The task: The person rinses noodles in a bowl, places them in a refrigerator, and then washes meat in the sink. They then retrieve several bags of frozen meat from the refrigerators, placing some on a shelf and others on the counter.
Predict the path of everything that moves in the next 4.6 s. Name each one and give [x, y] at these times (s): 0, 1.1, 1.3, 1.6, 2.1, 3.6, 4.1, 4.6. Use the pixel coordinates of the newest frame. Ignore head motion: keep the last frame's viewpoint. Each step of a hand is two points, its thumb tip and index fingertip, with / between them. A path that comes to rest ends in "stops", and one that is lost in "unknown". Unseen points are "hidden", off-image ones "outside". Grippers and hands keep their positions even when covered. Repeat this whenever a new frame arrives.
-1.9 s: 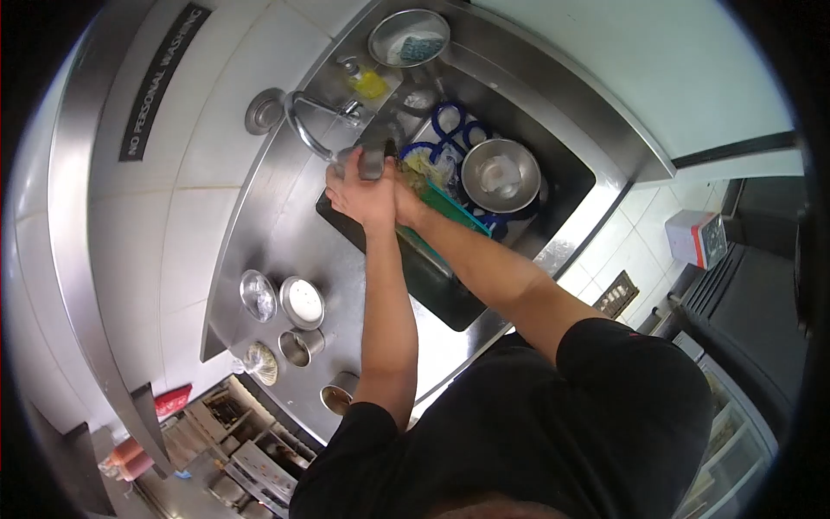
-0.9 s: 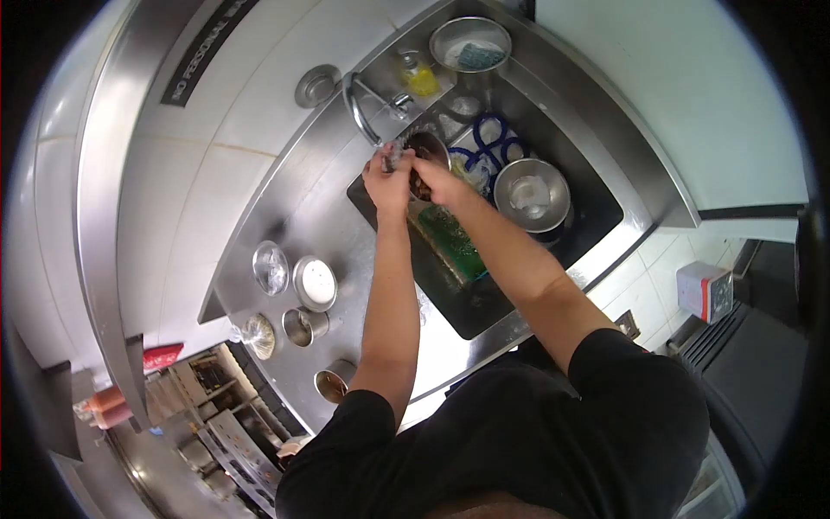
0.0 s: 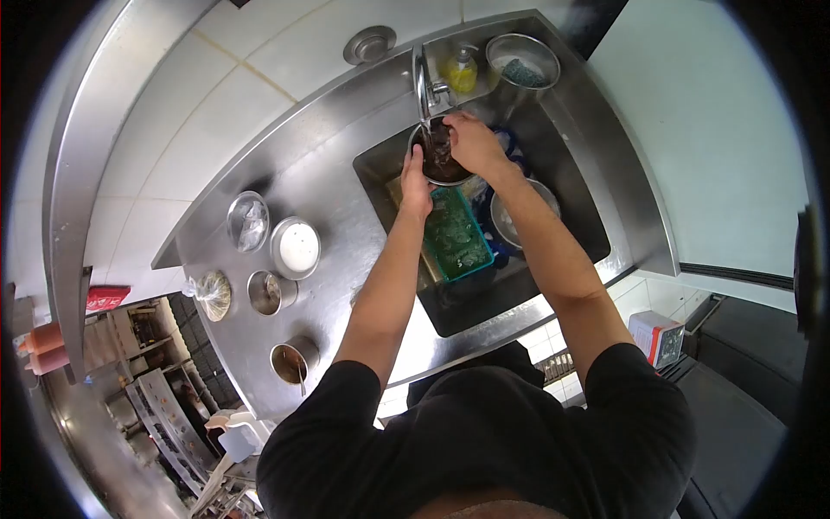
steel pot of dark brown food: [441, 151] [460, 142] [479, 147] [481, 152] [462, 151] [413, 190] [382, 226] [425, 160]
left hand: [417, 147]/[423, 144] [485, 150]/[462, 127] [503, 161]/[492, 132] [510, 172]/[504, 141] [485, 164]/[463, 137] [387, 198]/[392, 193] [349, 231]/[348, 226] [399, 166]/[397, 158]
right hand: [452, 135]/[449, 121] [452, 155]/[451, 139] [463, 164]/[443, 147] [471, 171]/[446, 149] [448, 159]/[436, 142] [435, 133]/[435, 132] [415, 137]/[419, 143] [423, 132]/[417, 132]

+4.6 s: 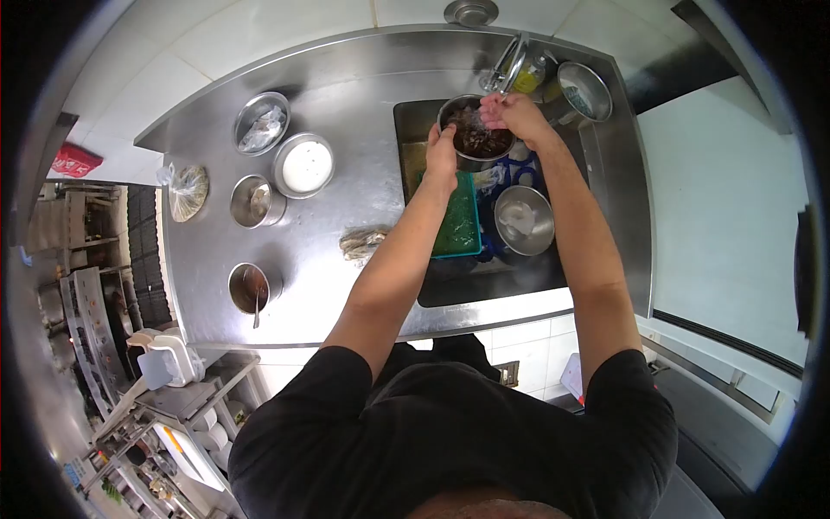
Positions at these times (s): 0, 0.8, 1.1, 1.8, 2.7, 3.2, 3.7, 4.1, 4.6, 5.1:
steel pot of dark brown food: [475, 131] [462, 150] [414, 214] [288, 310] [388, 322] [521, 420] [591, 451] [606, 454] [640, 454] [637, 457]
small steel pot of clams: [257, 201] [257, 201] [257, 201] [257, 201] [428, 267] [560, 421] [579, 455] [595, 442] [630, 449] [631, 449]
left hand: [450, 126]/[447, 119] [434, 148]/[433, 140] [381, 214]/[382, 200] [263, 313]/[270, 296] [364, 300]/[373, 281] [542, 382]/[543, 371] [585, 437]/[584, 431] [610, 435]/[608, 434] [647, 439]/[641, 438] [645, 441]/[639, 441]
right hand: [489, 105]/[481, 104] [498, 85]/[502, 85] [508, 84]/[507, 87] [262, 212]/[280, 218] [452, 289]/[449, 293] [566, 438]/[553, 438] [580, 480]/[569, 479] outside outside outside

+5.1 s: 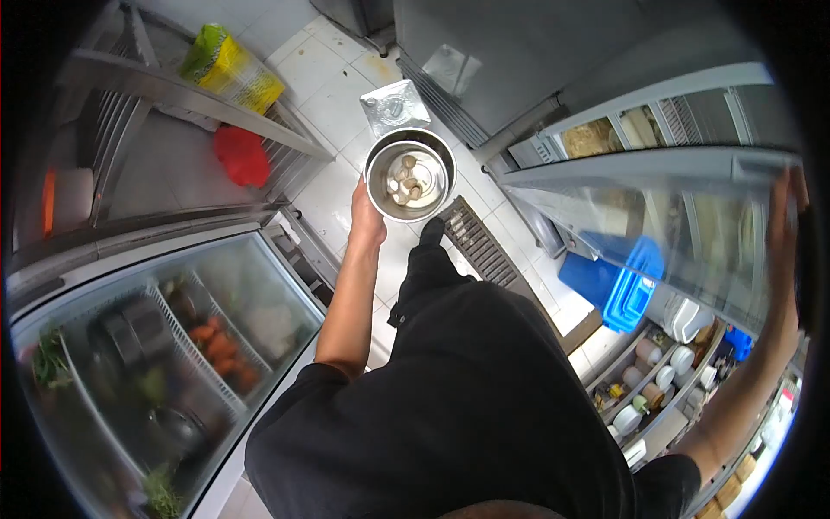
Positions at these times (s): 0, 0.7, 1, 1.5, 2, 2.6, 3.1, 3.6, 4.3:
steel pot of dark brown food: [415, 157] [580, 186] [589, 205] [611, 205] [638, 190] [698, 136] [691, 106] [710, 114] [710, 114]
small steel pot of clams: [409, 180] [574, 198] [593, 225] [613, 230] [710, 221] [729, 226] [716, 169] [704, 143] [688, 135]
glass refrigerator door: [661, 234] [627, 395] [649, 392] stops
left hand: [376, 171]/[387, 160] [557, 173]/[564, 178] [570, 193]/[574, 196] [601, 191]/[601, 189] [644, 160]/[639, 158] [706, 116]/[695, 118] [708, 112]/[699, 110] [717, 133]/[707, 128] [368, 294]/[362, 298]
right hand: [773, 162]/[787, 161] [626, 421]/[623, 409] [639, 410]/[637, 400] [656, 280]/[651, 279] [705, 234]/[695, 238] [720, 236]/[712, 241] [704, 179]/[696, 178] [703, 152]/[691, 154] [536, 373]/[535, 374]

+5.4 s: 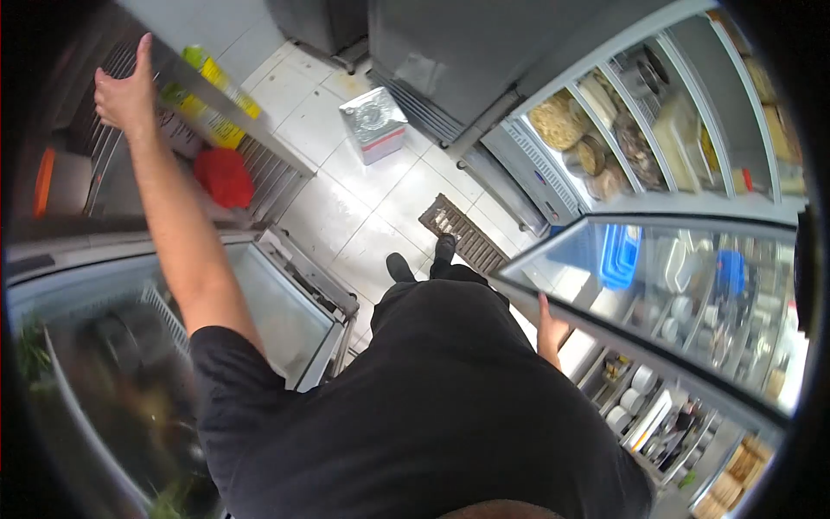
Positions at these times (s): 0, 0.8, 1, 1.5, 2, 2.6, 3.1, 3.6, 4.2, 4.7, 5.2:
glass refrigerator door: [674, 292] [639, 149] [647, 159] hidden hidden hidden hidden hidden hidden hidden hidden
square metal tin with red stripe: [373, 125] [373, 125] [373, 125] [373, 125] [377, 123] [356, 112] [268, 110] [245, 153] [231, 135] [237, 163] [237, 163]
solid gray freezer door: [480, 45] [480, 45] [480, 45] [480, 45] [480, 45] [480, 45] [480, 45] [480, 45] [480, 45] [480, 45] outside
left hand: [154, 37]/[99, 74] [155, 45]/[142, 58] [156, 42]/[143, 51] [123, 79]/[121, 97] [117, 87]/[105, 101] [157, 62]/[146, 82] [157, 78]/[145, 98] [146, 88]/[134, 109] [149, 91]/[123, 115] outside outside
right hand: [544, 295]/[555, 303] [548, 96]/[553, 107] [561, 83]/[574, 91] [385, 118]/[387, 121] [373, 117]/[373, 122] [348, 101]/[349, 105] [254, 102]/[261, 105] [219, 151]/[224, 154] [226, 112]/[228, 114] [420, 111]/[424, 115] [477, 144]/[482, 150]

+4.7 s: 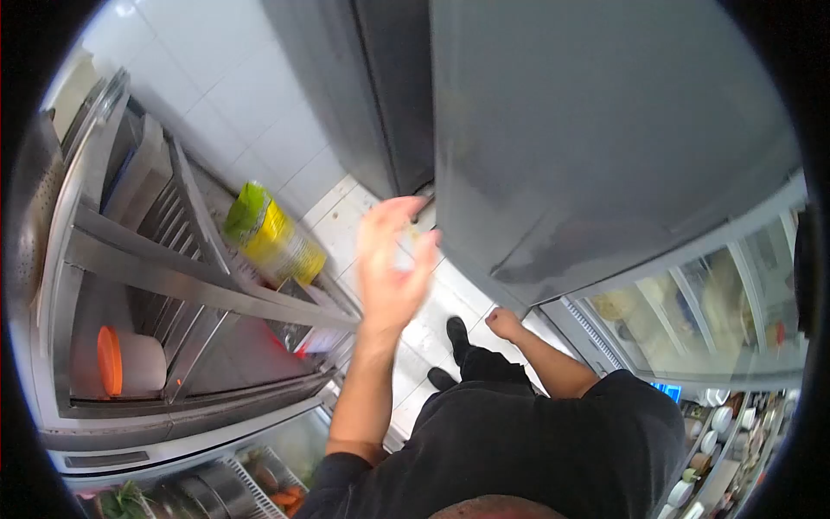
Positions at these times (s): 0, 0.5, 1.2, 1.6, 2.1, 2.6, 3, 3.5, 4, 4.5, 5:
solid gray freezer door: [584, 143] [643, 99] [297, 11] outside [247, 48] stops
left hand: [429, 237]/[418, 206] [738, 212]/[729, 193] [182, 365]/[196, 275] [193, 351]/[146, 352] [204, 311]/[156, 334] [250, 319]/[199, 329] [257, 310]/[212, 315] unknown
right hand: [486, 319]/[490, 320] [538, 342]/[541, 344] [583, 275]/[571, 269] unknown

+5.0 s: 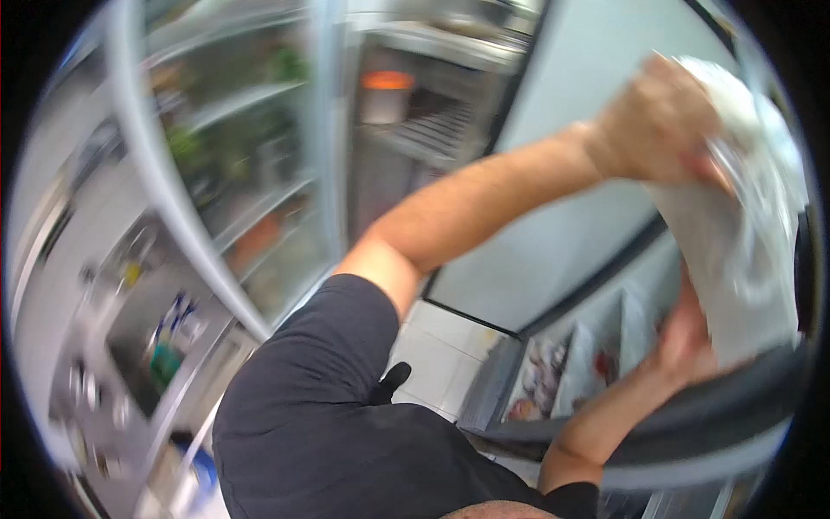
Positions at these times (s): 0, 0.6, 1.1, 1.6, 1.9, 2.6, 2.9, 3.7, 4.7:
translucent plastic tub of bagged meat: [733, 214] [336, 223] [48, 269] [35, 222] [37, 210] [44, 189] [44, 189] hidden hidden
left hand: [724, 194]/[704, 134] [218, 515]/[169, 484] unknown
right hand: [765, 326]/[759, 273] [427, 350]/[406, 269] [67, 308]/[71, 275] [40, 237]/[32, 243] [58, 209]/[63, 214] [386, 483]/[394, 490] [379, 442]/[380, 447] [451, 108]/[460, 108] [741, 340]/[762, 329]

